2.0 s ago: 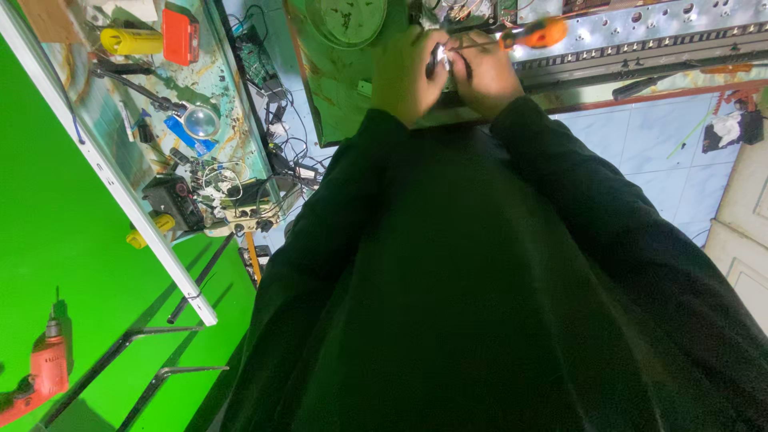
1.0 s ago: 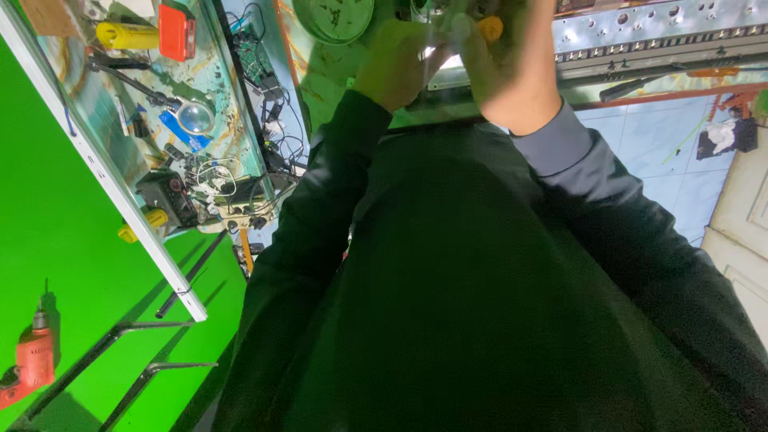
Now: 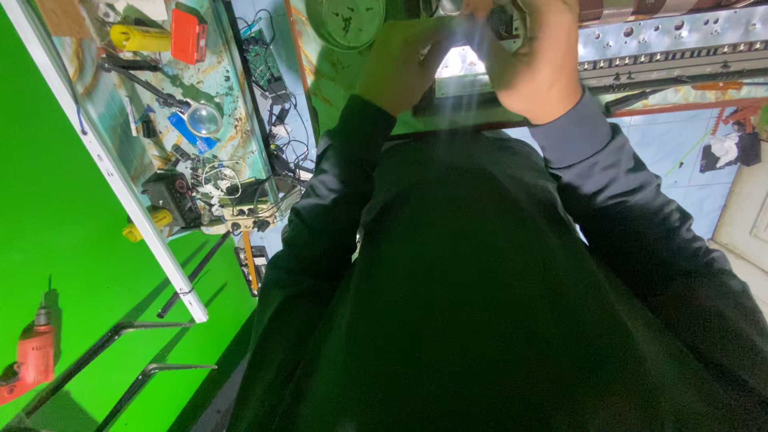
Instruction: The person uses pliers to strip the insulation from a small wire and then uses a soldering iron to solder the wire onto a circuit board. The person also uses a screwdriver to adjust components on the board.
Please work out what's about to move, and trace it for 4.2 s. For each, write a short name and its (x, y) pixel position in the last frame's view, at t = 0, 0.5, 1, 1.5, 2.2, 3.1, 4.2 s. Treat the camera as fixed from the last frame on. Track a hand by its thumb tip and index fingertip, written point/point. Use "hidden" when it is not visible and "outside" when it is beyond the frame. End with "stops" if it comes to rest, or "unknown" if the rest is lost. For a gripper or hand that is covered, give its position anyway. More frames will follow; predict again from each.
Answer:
orange and black screwdriver: (482, 10) (495, 16) (457, 17) (432, 18) (435, 35) outside (369, 6)
left hand: (456, 37)/(460, 24) (463, 43)/(467, 17) (459, 28)/(470, 13) (428, 54)/(425, 50) (426, 72)/(423, 64) (348, 10)/(445, 20) (390, 26)/(436, 42)
right hand: (459, 19)/(469, 6) (473, 6)/outside (506, 26)/(493, 10) (451, 66)/(455, 54) (442, 58)/(448, 50) (459, 89)/(460, 62) (432, 96)/(430, 76)

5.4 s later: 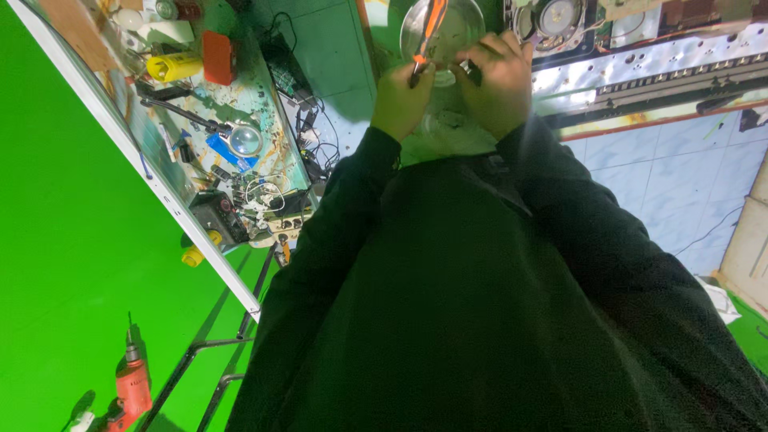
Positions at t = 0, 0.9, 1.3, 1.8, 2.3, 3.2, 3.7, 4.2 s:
orange and black screwdriver: (427, 38) (435, 33) (508, 38) (607, 7) outside (666, 21) (672, 26) (684, 17)
small metal screw: hidden hidden (469, 53) (517, 47) (585, 14) hidden hidden hidden
left hand: (432, 70)/(431, 70) (418, 61)/(420, 58) (469, 63)/(454, 62) (511, 55)/(509, 43) (554, 37)/(564, 13) (530, 51)/(532, 27) (532, 48)/(531, 32) (534, 47)/(535, 34)
right hand: (456, 69)/(463, 64) (447, 80)/(448, 68) (470, 82)/(477, 75) (541, 49)/(546, 54) (615, 12)/(613, 14) (568, 24)/(569, 24) (566, 28)/(570, 28) (569, 25)/(575, 23)

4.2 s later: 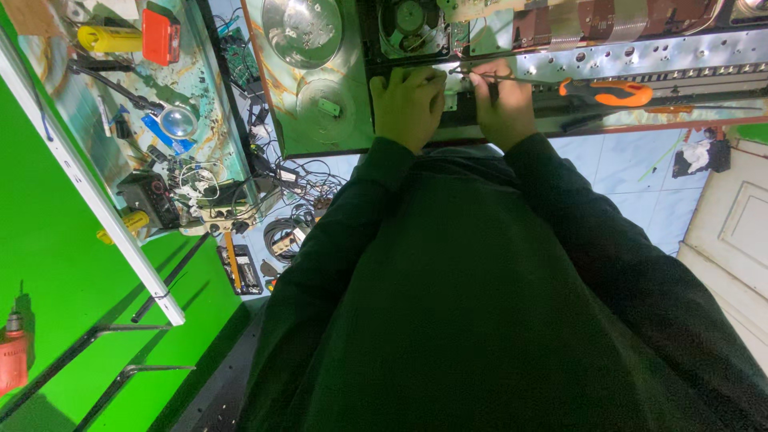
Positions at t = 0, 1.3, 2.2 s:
orange and black screwdriver: (564, 86) (544, 90) (510, 105)
left hand: (442, 91)/(443, 79) (441, 89)/(444, 80) (511, 113)/(504, 104)
right hand: (473, 76)/(478, 76) (473, 81)/(474, 79) (469, 99)/(461, 83)

